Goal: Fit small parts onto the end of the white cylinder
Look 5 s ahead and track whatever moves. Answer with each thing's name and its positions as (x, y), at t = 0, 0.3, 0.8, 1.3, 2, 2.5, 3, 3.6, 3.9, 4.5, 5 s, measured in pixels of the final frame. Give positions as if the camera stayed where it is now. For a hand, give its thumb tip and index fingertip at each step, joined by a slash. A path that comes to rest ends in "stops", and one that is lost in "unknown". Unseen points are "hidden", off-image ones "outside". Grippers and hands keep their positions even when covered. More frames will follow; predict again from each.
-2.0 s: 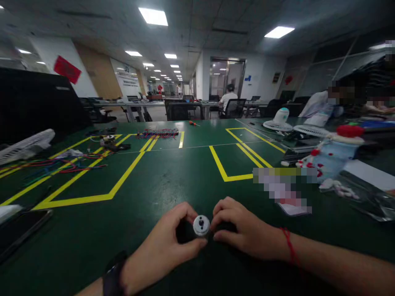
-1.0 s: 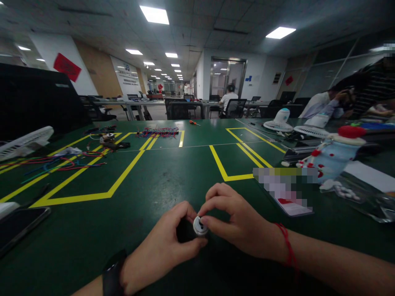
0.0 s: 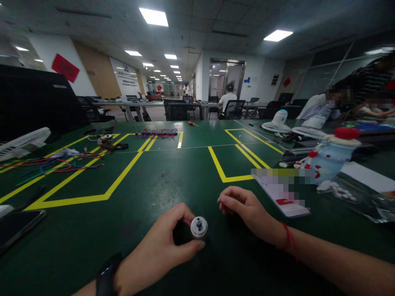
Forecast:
small dark metal gear: (199, 224) (199, 224) (197, 223) (212, 238) (213, 236) (198, 222) (199, 224) (199, 224) (198, 224) (217, 233) (219, 233)
right hand: (220, 197)/(219, 204) (220, 197)/(220, 204) (199, 226)/(197, 223) (217, 247)/(213, 236) (219, 242)/(214, 235) (200, 227)/(195, 222) (222, 192)/(221, 199) (218, 200)/(218, 206) (201, 231)/(196, 216) (222, 242)/(217, 236) (240, 181)/(237, 193)

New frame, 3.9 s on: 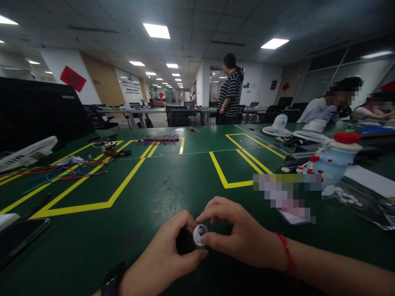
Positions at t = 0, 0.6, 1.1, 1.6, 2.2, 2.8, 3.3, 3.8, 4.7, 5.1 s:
small dark metal gear: (201, 232) (221, 242) (223, 241) (218, 233) (202, 229) (202, 232) (210, 239) (218, 246) (211, 228) (209, 229)
right hand: (204, 239)/(199, 224) (226, 251)/(221, 245) (242, 188)/(239, 200) (221, 239)/(218, 234) (207, 233)/(203, 225) (224, 203)/(222, 207) (205, 239)/(200, 231) (222, 253)/(219, 246) (213, 232)/(212, 230) (197, 235)/(193, 235)

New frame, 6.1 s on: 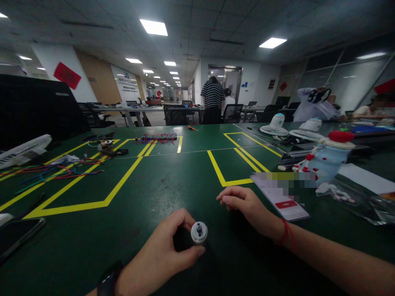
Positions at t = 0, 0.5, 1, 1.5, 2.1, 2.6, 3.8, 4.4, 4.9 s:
small dark metal gear: (199, 229) (199, 229) (196, 226) (214, 237) (218, 241) (204, 220) (199, 228) (199, 228) (216, 242)
right hand: (222, 198)/(217, 200) (216, 215)/(214, 219) (198, 230)/(195, 229) (217, 240)/(215, 237) (227, 194)/(227, 202) (206, 224)/(203, 220) (217, 201)/(217, 207) (203, 224)/(201, 220) (220, 247)/(216, 242)

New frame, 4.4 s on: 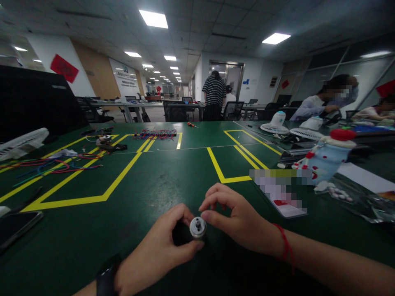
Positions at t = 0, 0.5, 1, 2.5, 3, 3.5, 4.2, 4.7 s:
small dark metal gear: (197, 224) (214, 237) (217, 237) (217, 237) (196, 223) (212, 235) (216, 238) (211, 229)
right hand: (201, 219)/(200, 215) (218, 242)/(214, 237) (224, 195)/(222, 198) (219, 194)/(217, 200) (200, 228)/(197, 221) (218, 241)/(213, 235) (226, 189)/(225, 194) (213, 238)/(212, 231)

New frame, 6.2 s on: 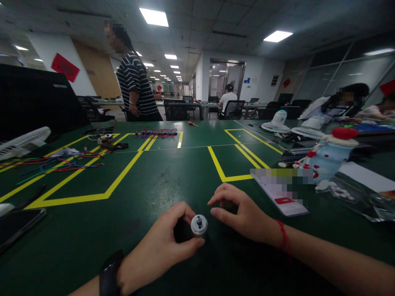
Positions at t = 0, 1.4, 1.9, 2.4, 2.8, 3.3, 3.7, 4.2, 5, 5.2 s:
small dark metal gear: (199, 221) (199, 221) (198, 219) (199, 221) (199, 221) (197, 218) (211, 234) (214, 232) (198, 217) (196, 222)
right hand: (213, 213)/(210, 206) (223, 199)/(220, 195) (200, 224)/(197, 219) (224, 183)/(219, 192) (216, 199)/(214, 206) (200, 218)/(198, 214) (217, 242)/(214, 236) (231, 180)/(228, 187) (202, 220)/(199, 215) (200, 227)/(193, 224)

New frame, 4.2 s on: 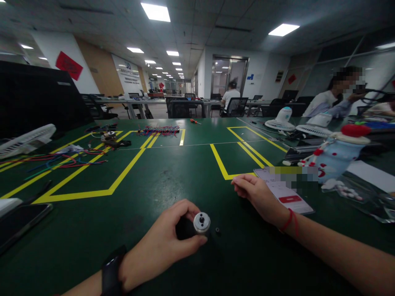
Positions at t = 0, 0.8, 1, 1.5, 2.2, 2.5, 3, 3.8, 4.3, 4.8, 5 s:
small dark metal gear: (217, 230) (201, 215) (198, 220) (201, 218) (206, 201) (218, 226) (221, 230) (202, 216) stops
right hand: (234, 178)/(231, 185) (204, 218)/(201, 213) (203, 225)/(196, 222) (238, 171)/(232, 177) (210, 204)/(207, 203) (224, 233)/(220, 229) (236, 175)/(232, 177) (206, 220)/(202, 216) (209, 210)/(206, 206) (231, 173)/(228, 181) (220, 191)/(221, 195)

